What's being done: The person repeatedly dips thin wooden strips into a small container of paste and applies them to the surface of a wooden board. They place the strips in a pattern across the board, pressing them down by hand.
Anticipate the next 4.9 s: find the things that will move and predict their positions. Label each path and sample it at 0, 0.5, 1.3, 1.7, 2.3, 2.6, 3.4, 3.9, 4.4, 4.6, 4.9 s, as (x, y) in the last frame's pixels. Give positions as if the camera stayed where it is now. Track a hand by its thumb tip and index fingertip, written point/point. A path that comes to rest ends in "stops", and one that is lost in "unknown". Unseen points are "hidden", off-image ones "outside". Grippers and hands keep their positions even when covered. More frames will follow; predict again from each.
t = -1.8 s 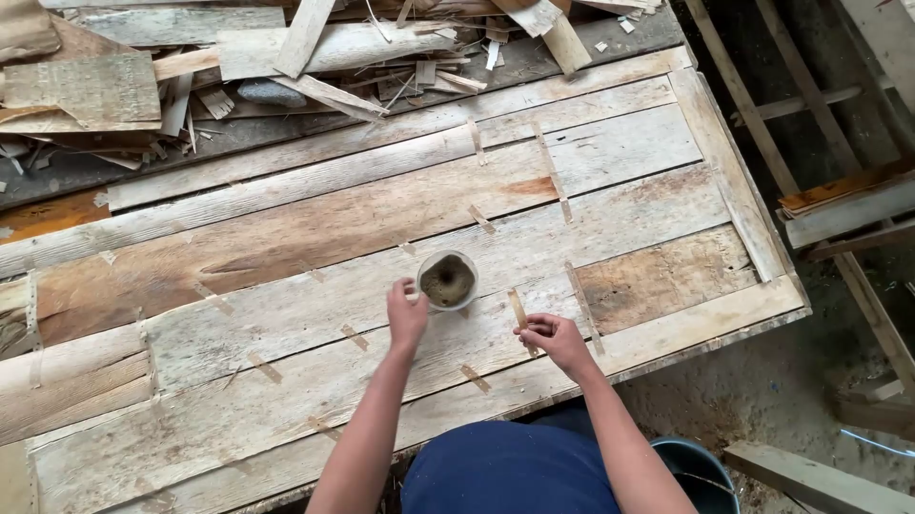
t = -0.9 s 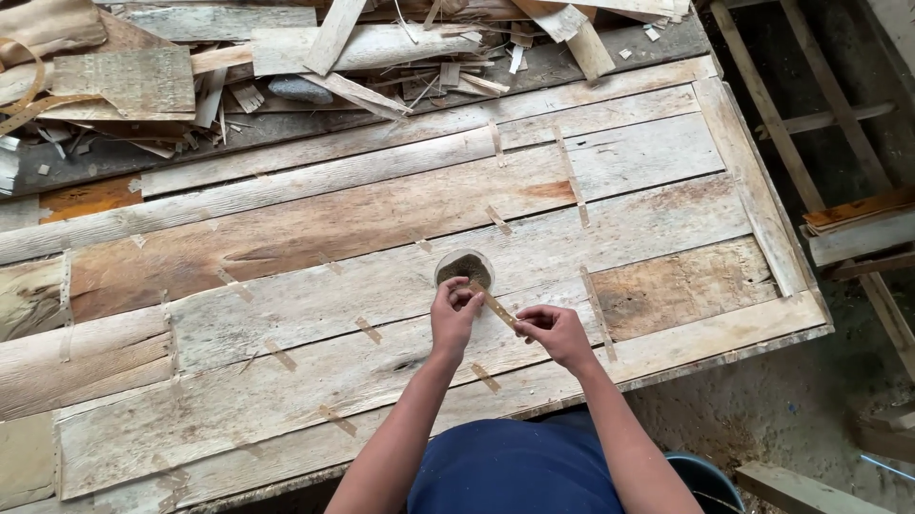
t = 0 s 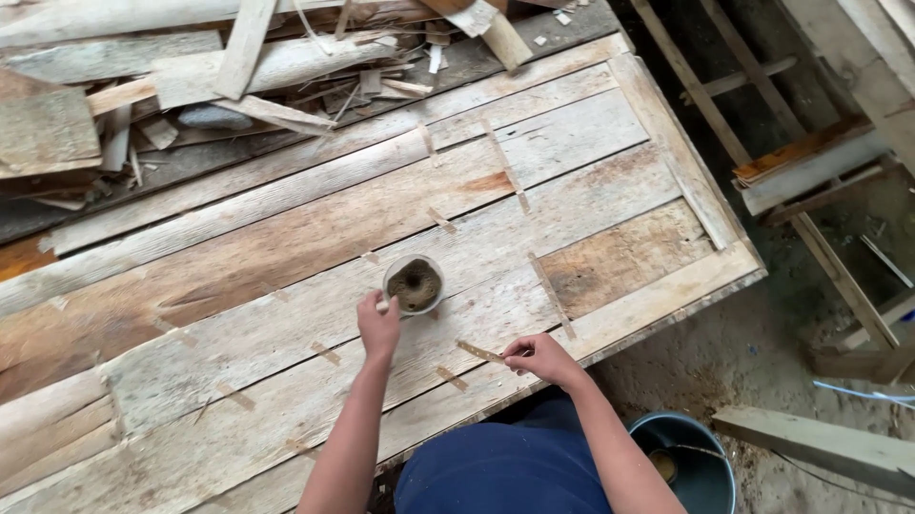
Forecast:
small plastic paste container: (413, 286) (488, 273) (607, 257) stops
short thin tan strip: (482, 353) (546, 316) (644, 239) (616, 248) (611, 248) (622, 252) (700, 231) (665, 191) (594, 121) (557, 100) (518, 68)
left hand: (398, 299)/(384, 292) (467, 286)/(463, 276) (595, 265)/(594, 268) (644, 281)/(628, 247) (635, 289)/(626, 238) (625, 287)/(612, 242) (624, 285)/(619, 240) (636, 256)/(628, 244) (532, 176)/(534, 169) (514, 154)/(514, 144) (473, 120)/(457, 101)
right hand: (506, 364)/(503, 358) (563, 332)/(562, 327) (667, 247)/(656, 246) (633, 252)/(642, 247) (630, 257)/(630, 253) (633, 257)/(638, 250) (707, 234)/(712, 224) (685, 198)/(679, 193) (611, 130)/(609, 128) (573, 110)/(572, 111) (530, 77)/(531, 78)

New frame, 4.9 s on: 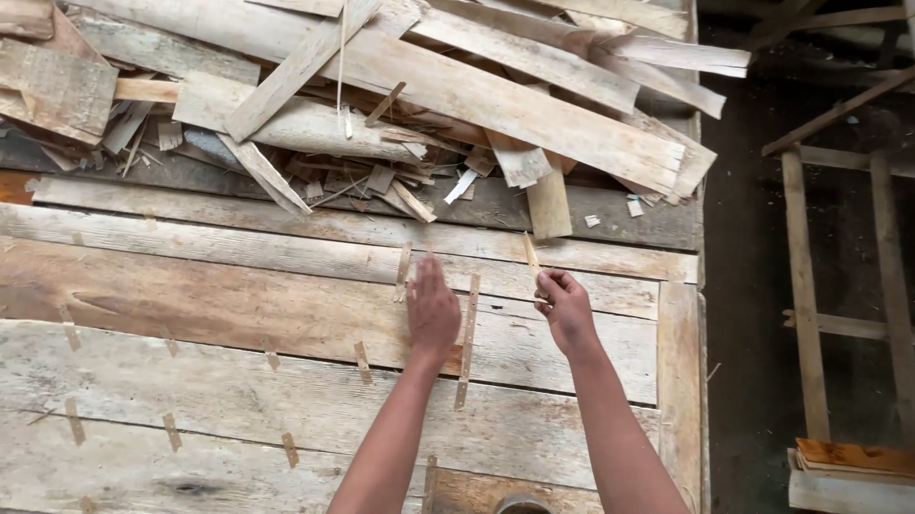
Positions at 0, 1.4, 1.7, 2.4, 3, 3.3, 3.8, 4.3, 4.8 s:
short thin tan strip: (532, 257) (491, 286) (433, 308) (513, 251) (516, 274) (517, 275) (516, 273) stops
left hand: (444, 291)/(441, 260) (403, 265)/(405, 262) (421, 289)/(419, 287) (453, 315)/(461, 310) (487, 292)/(512, 268) (493, 295)/(516, 269) (490, 293)/(519, 274) (499, 299)/(525, 281) (498, 300)/(524, 285)
right hand: (539, 274)/(541, 276) (501, 301)/(504, 299) (449, 324)/(451, 323) (529, 269)/(533, 272) (527, 291)/(529, 292) (525, 293)/(529, 295) (517, 288)/(528, 289) (525, 292)/(524, 289) (524, 324)/(529, 319)

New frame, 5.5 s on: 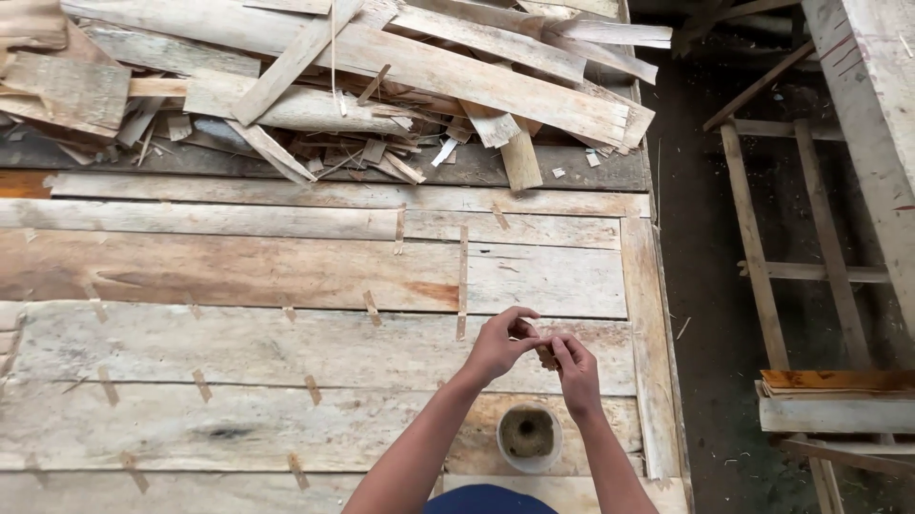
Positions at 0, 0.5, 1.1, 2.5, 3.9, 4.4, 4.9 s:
short thin tan strip: (546, 354) (548, 405) (532, 419) (540, 421) (551, 316) (541, 318) (544, 326)
left hand: (543, 346)/(539, 317) (542, 420)/(538, 403) (527, 427)/(518, 414) (531, 479)/(531, 422) (510, 355)/(527, 331) (519, 343)/(527, 329) (522, 347)/(540, 316)
right hand: (555, 339)/(540, 342) (555, 382)/(541, 385) (545, 426)/(546, 418) (538, 431)/(540, 428) (558, 327)/(564, 328) (548, 327)/(550, 328) (544, 333)/(546, 331)

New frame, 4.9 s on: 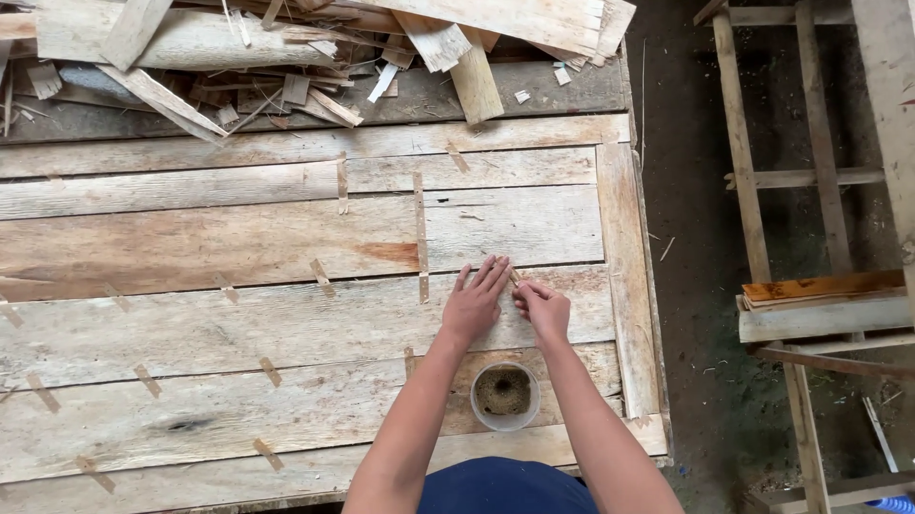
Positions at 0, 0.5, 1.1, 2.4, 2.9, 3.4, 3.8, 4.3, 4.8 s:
small plastic paste container: (503, 394) (503, 394) (503, 394) (197, 489) (51, 486) outside outside outside outside
left hand: (493, 304)/(510, 269) (492, 307)/(509, 265) (504, 308)/(510, 270) outside unknown
right hand: (516, 288)/(518, 284) (530, 309)/(512, 277) (530, 315)/(525, 307) (210, 491)/(219, 479) (47, 487)/(64, 479) outside outside outside outside

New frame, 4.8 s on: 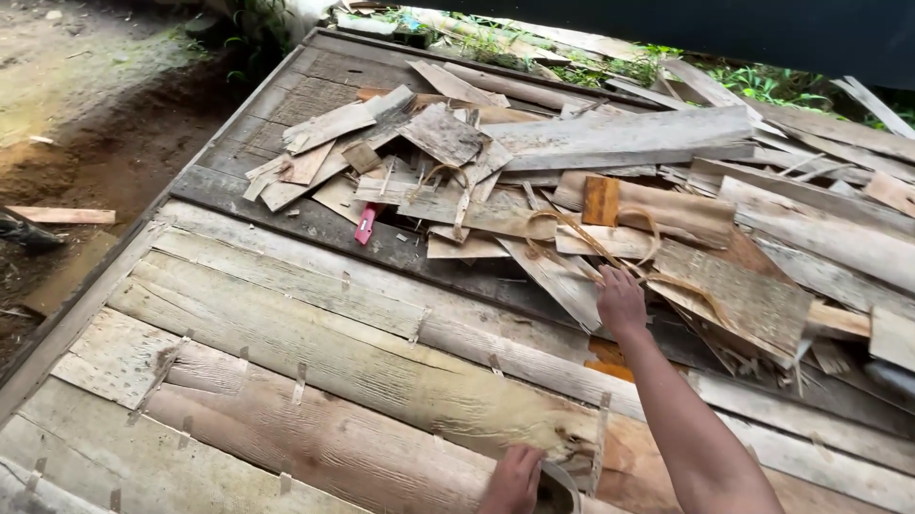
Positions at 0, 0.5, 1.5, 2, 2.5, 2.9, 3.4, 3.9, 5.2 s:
small plastic paste container: (552, 491) (549, 490) outside outside outside outside outside outside outside
long curly tan strip: (615, 260) (619, 263) (768, 512) outside outside outside outside outside outside
left hand: (540, 463)/(546, 455) (532, 462)/(539, 454) outside outside outside outside outside outside outside
right hand: (599, 284)/(599, 270) (602, 283)/(599, 281) outside outside outside outside outside outside outside

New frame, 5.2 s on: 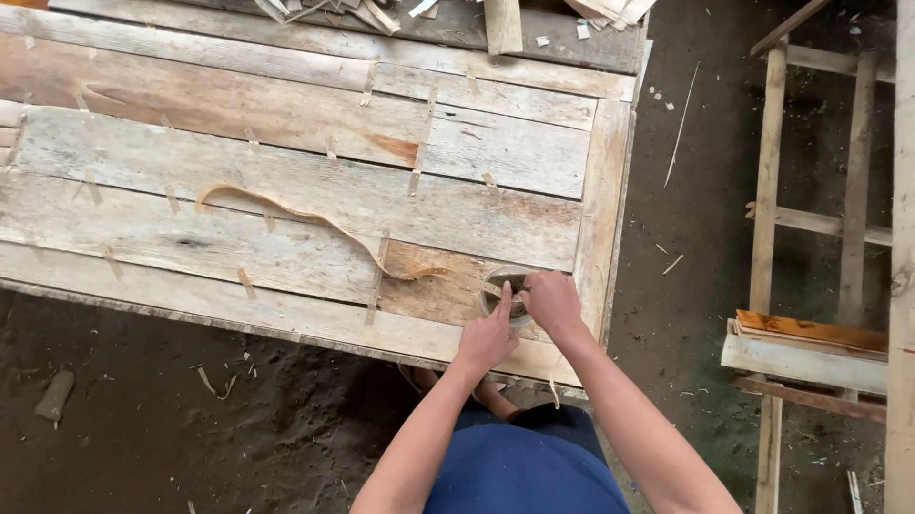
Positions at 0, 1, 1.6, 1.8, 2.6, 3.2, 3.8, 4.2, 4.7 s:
small plastic paste container: (508, 296) (508, 296) (508, 296) (508, 296) (412, 251) (342, 230) (313, 220) stops
long curly tan strip: (375, 260) (362, 256) (400, 232) (393, 242) (458, 261) (520, 272) (516, 273) (502, 271) (569, 315)
left hand: (512, 337)/(508, 286) (423, 295)/(440, 254) (416, 294)/(439, 248) (421, 295)/(443, 251) (397, 285)/(409, 239) (339, 265)/(340, 221) (313, 234)/(305, 212) (268, 209)/(268, 204) (203, 161)/(206, 161)
right hand: (524, 296)/(527, 292) (459, 266)/(460, 268) (506, 289)/(512, 283) (484, 272)/(493, 260) (613, 301)/(621, 304) (746, 321)/(790, 339) (724, 333)/(762, 351) (705, 331)/(735, 354) (650, 328)/(671, 345)

